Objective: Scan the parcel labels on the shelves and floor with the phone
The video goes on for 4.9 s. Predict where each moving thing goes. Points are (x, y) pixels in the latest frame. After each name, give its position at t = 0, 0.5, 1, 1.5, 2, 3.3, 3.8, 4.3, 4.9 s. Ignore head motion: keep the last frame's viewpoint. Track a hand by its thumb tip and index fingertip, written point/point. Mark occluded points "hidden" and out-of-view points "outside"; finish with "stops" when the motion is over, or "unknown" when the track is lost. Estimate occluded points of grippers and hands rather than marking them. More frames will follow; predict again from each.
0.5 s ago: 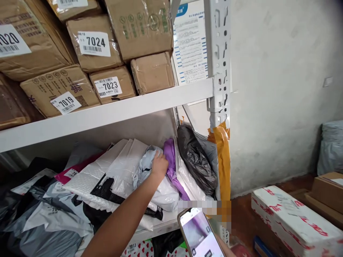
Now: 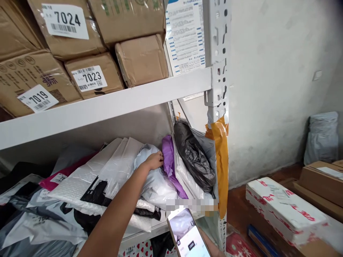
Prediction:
smartphone: hidden (180, 220) (167, 215) (164, 197) (163, 197) (158, 227) (172, 225) (186, 223) outside
light blue-grey poly mailer: (154, 175) (150, 174) (145, 174) (144, 171) (143, 170) (149, 172) (138, 183) stops

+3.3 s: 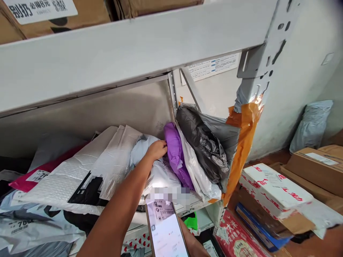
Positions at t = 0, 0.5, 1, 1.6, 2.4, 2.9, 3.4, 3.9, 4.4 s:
smartphone: (166, 230) (183, 226) (199, 223) outside (214, 254) (211, 193) (213, 194) (213, 192) (217, 190)
light blue-grey poly mailer: (153, 168) (143, 186) stops
purple poly mailer: (176, 153) (174, 153) (172, 153) (174, 160) (173, 159) (170, 161) (175, 164) (175, 162) (177, 165)

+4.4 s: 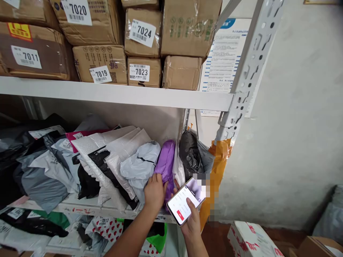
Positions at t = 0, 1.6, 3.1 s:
smartphone: (187, 200) hidden (176, 167)
purple poly mailer: (165, 167) (153, 161) (152, 161)
left hand: (165, 181)/(162, 179) (148, 141)/(136, 140) (148, 141)/(136, 140)

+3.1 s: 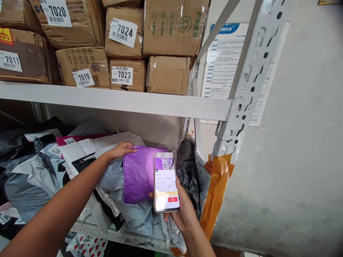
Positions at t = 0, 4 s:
smartphone: (166, 183) (138, 223)
right hand: (175, 180)/(164, 174) (150, 220)/(153, 206)

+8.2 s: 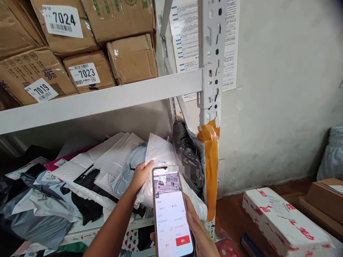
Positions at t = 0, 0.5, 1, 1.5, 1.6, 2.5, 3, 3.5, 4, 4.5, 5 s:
smartphone: (171, 212) (172, 212) (175, 212) (176, 209) (176, 209) (185, 211) (200, 208) (193, 207) (191, 207) (187, 208) (185, 208)
right hand: (187, 207)/(175, 188) (187, 205)/(175, 187) (180, 230)/(174, 193) (175, 226)/(177, 194) (175, 226)/(178, 193) (183, 220)/(188, 194) (199, 216)/(204, 193) (194, 213)/(197, 191) (191, 217)/(193, 191) (187, 217)/(189, 193) (185, 232)/(195, 195)

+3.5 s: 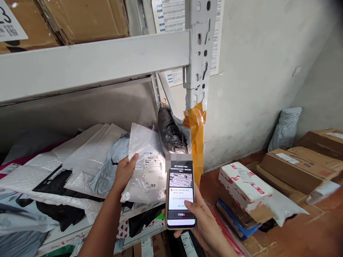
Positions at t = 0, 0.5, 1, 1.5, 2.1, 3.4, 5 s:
smartphone: (181, 193) (178, 193) (175, 194) (173, 194) (173, 194) (180, 191) (214, 212)
white poly mailer with shipping label: (147, 165) (146, 165) (146, 165) (146, 164) (145, 164) (146, 165) (173, 176)
black plastic parcel bag: (173, 133) (173, 133) (173, 133) (173, 133) (173, 133) (173, 133) (175, 144)
left hand: (139, 154)/(140, 158) (139, 153)/(141, 155) (139, 154)/(140, 158) (139, 153)/(140, 159) (140, 154)/(141, 157) (139, 154)/(140, 157) (175, 135)/(163, 128)
right hand: (182, 200)/(184, 176) (179, 204)/(180, 177) (175, 204)/(176, 179) (173, 218)/(181, 180) (179, 224)/(178, 179) (182, 213)/(182, 176) (224, 237)/(216, 195)

